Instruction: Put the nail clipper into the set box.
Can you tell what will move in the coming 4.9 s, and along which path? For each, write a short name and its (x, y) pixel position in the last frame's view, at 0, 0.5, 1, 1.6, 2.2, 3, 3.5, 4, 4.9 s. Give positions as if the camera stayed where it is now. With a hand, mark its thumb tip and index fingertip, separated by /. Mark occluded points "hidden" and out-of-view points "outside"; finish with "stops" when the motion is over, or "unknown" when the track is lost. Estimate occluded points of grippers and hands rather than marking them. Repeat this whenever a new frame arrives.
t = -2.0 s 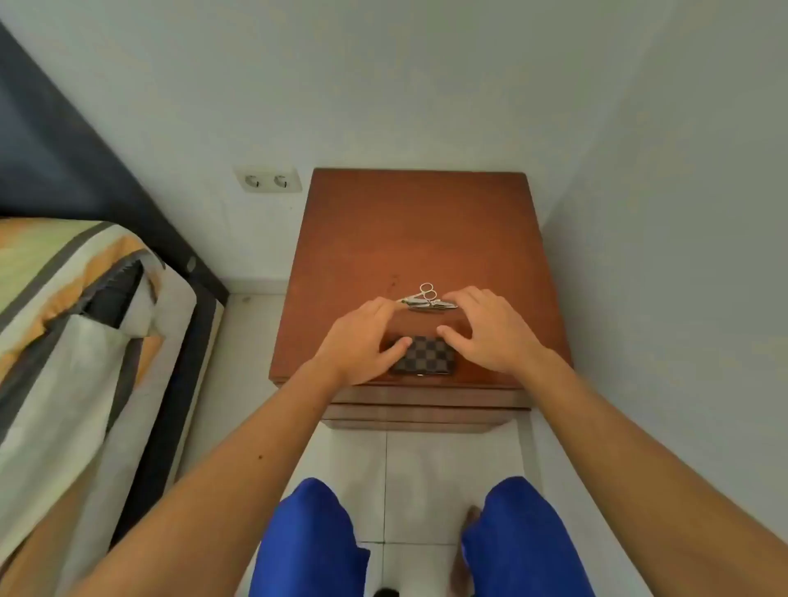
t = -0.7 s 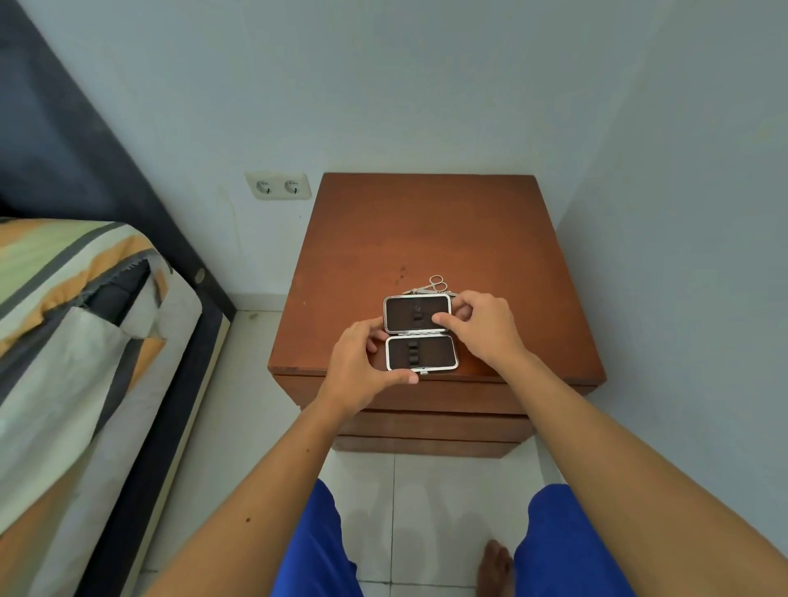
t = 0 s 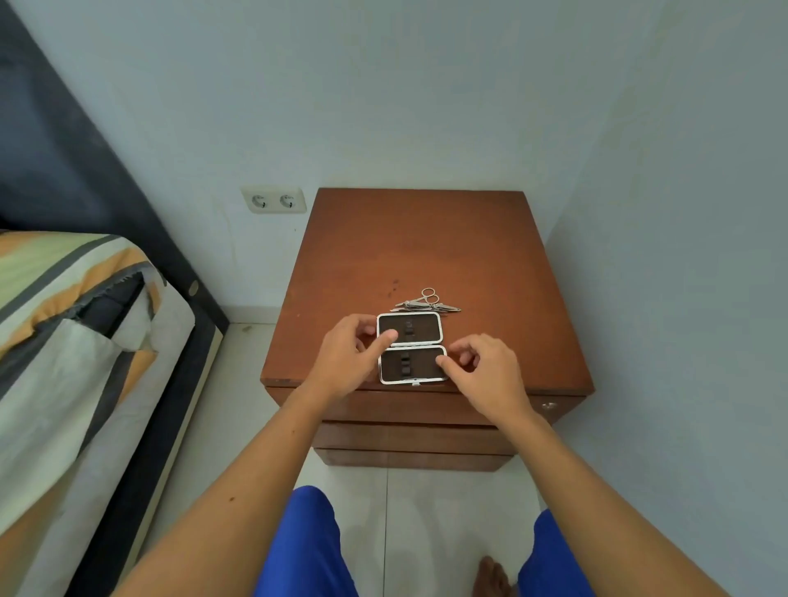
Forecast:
checkered manicure set case: (411, 348) (419, 365) (422, 350) stops
silver nail clipper: hidden hidden hidden (439, 307) (431, 334) (431, 351) stops
silver slanted nail clipper: hidden hidden hidden hidden hidden hidden (419, 305) (415, 302) (447, 345)
left hand: (394, 337)/(381, 325) (391, 367)/(373, 358) (401, 384)/(380, 361) (396, 375)/(385, 339) stops
right hand: (438, 360)/(450, 355) (458, 355)/(458, 359) (436, 320)/(450, 325) (439, 307)/(437, 304) (428, 326)/(429, 318) (427, 365)/(426, 340) (421, 301)/(414, 297) (411, 298)/(408, 299) (438, 349)/(443, 334)

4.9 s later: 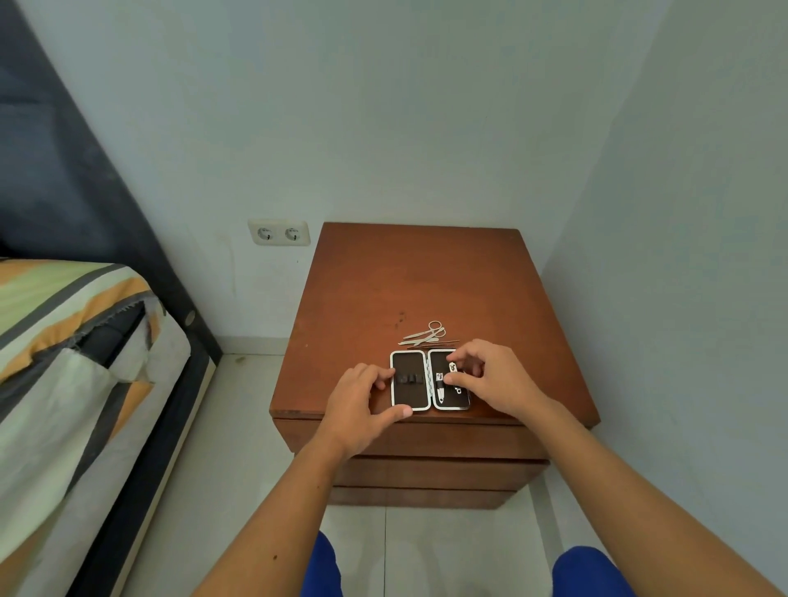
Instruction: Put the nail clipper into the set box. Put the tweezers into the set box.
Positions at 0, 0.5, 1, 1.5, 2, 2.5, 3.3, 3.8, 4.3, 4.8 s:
slim metal manicure stick: hidden hidden (441, 343) (439, 345) (435, 348) (423, 343) (422, 352) (415, 353) (412, 380) (412, 383)
right hand: (446, 380)/(450, 365) (455, 398)/(453, 370) (450, 337)/(445, 335) (441, 341)/(439, 346) (444, 343)/(440, 340) (431, 343)/(428, 337) (424, 338)/(427, 326) (416, 339)/(420, 330) (407, 373)/(406, 349) (420, 359)/(420, 348)

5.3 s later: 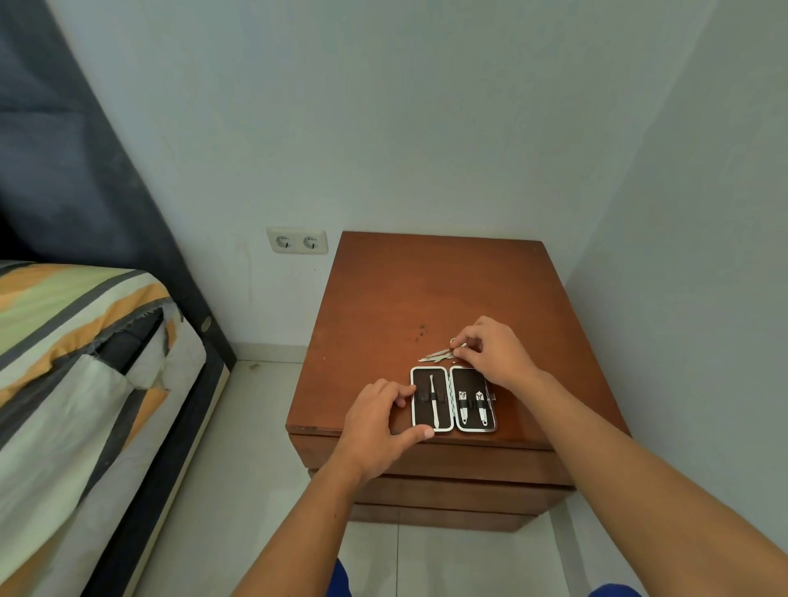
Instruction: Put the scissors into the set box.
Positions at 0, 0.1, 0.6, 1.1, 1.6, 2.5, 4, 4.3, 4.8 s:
pointed metal cuticle tool: (442, 354) (445, 355) (462, 340) (452, 350) (446, 354) (443, 393) (427, 365) (422, 372) (418, 396)
right hand: (454, 349)/(451, 347) (455, 350)/(454, 351) (475, 344)/(464, 338) (460, 353)/(443, 340) (447, 354)/(443, 337) (439, 408)/(437, 368) (434, 342)/(432, 345) (425, 357)/(422, 353) (420, 413)/(417, 372)

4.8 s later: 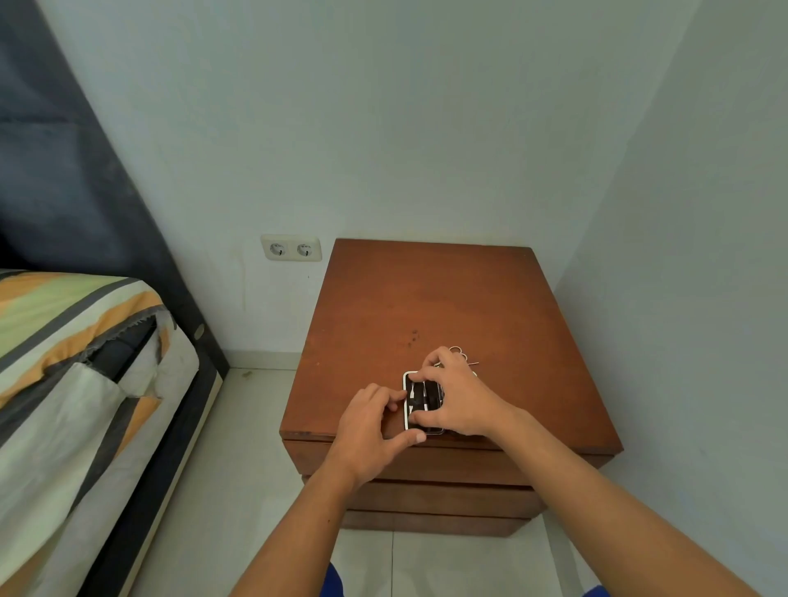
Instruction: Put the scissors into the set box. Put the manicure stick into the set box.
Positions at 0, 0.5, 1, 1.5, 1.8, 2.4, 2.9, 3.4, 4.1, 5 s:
small silver scissors: (454, 354) (452, 356) (449, 358) (451, 336) (469, 358) (465, 375) (464, 382) (466, 393) (467, 399) (465, 400)
flat silver tweezers: hidden hidden hidden (442, 364) (442, 364) (442, 364) (442, 364) (442, 364) (442, 364) (452, 341)
right hand: (413, 417)/(410, 377) (430, 381)/(424, 367) (438, 361)/(455, 348) (465, 335)/(461, 328) (472, 343)/(468, 341) (460, 366)/(455, 361) (455, 377)/(452, 359) (456, 385)/(450, 363) (462, 414)/(456, 376) (461, 344)/(463, 340)

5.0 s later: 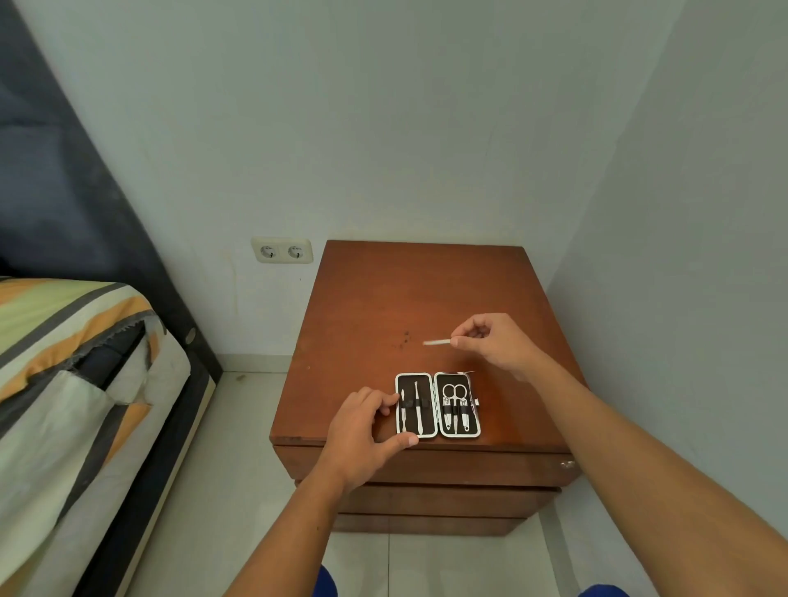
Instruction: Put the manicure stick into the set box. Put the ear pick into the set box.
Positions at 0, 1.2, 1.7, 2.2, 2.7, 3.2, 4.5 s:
flat silver tweezers: (443, 342) (427, 372) (427, 400) (428, 409) stops
thin metal ear pick: (461, 372) hidden hidden hidden (469, 370) (469, 355) (414, 382)
right hand: (452, 345)/(454, 341) (421, 352)/(431, 351) (418, 383)/(420, 376) (429, 405)/(427, 380) (470, 372)/(469, 371) (482, 360)/(481, 361) (416, 361)/(410, 362)

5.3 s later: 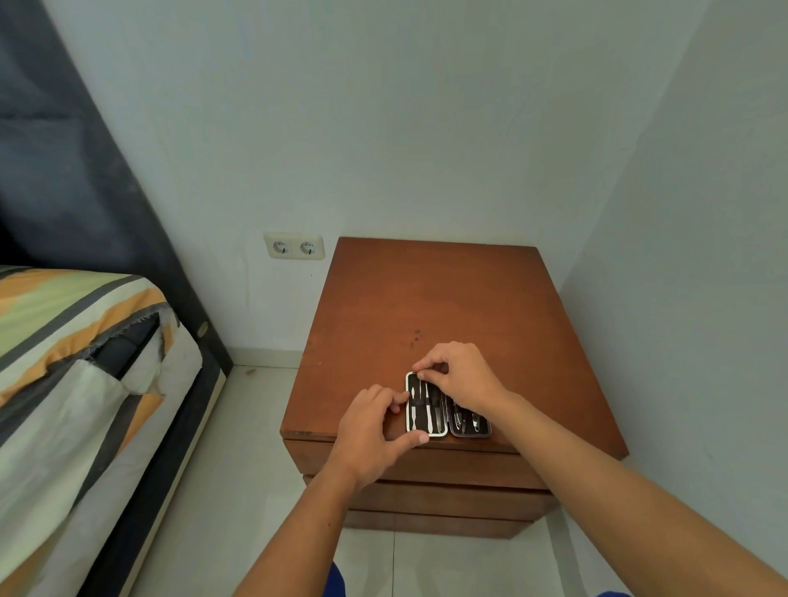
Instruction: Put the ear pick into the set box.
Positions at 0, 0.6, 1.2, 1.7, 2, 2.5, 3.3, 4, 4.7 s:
silver nail clipper: (458, 417) (458, 417) (458, 417) (458, 417) (458, 417) (458, 417) (458, 417) (451, 419) (439, 420)
silver slanted nail clipper: (475, 421) (475, 421) (475, 421) (475, 421) (475, 421) (475, 421) (475, 421) (467, 428) (439, 435)
slim metal manicure stick: (428, 409) (428, 409) (428, 409) (428, 409) (428, 409) (428, 409) (428, 409) (431, 396) (451, 392)
pointed metal cuticle tool: (412, 409) (412, 409) (412, 409) (412, 409) (412, 409) (412, 409) (412, 409) (416, 389) (445, 379)
small silver scissors: (467, 401) (467, 401) (467, 401) (467, 401) (467, 401) (467, 401) (467, 401) (471, 414) (460, 431)
thin metal ear pick: (421, 391) (422, 399) (422, 399) (422, 399) (421, 401) (420, 406) (422, 409) (424, 395) (446, 387)
left hand: (430, 434)/(409, 398) (430, 435)/(409, 400) (434, 440)/(410, 401) (434, 438)/(410, 401) (433, 440)/(409, 402) (434, 440)/(410, 403) (434, 441)/(411, 401) (411, 420)/(410, 397) (414, 393)/(417, 392)
right hand: (419, 373)/(412, 370) (419, 406)/(418, 380) (420, 402)/(418, 386) (419, 408)/(417, 373) (420, 411)/(419, 388) (415, 422)/(419, 395) (453, 406)/(457, 369) (490, 409)/(489, 400) (479, 402)/(481, 398)

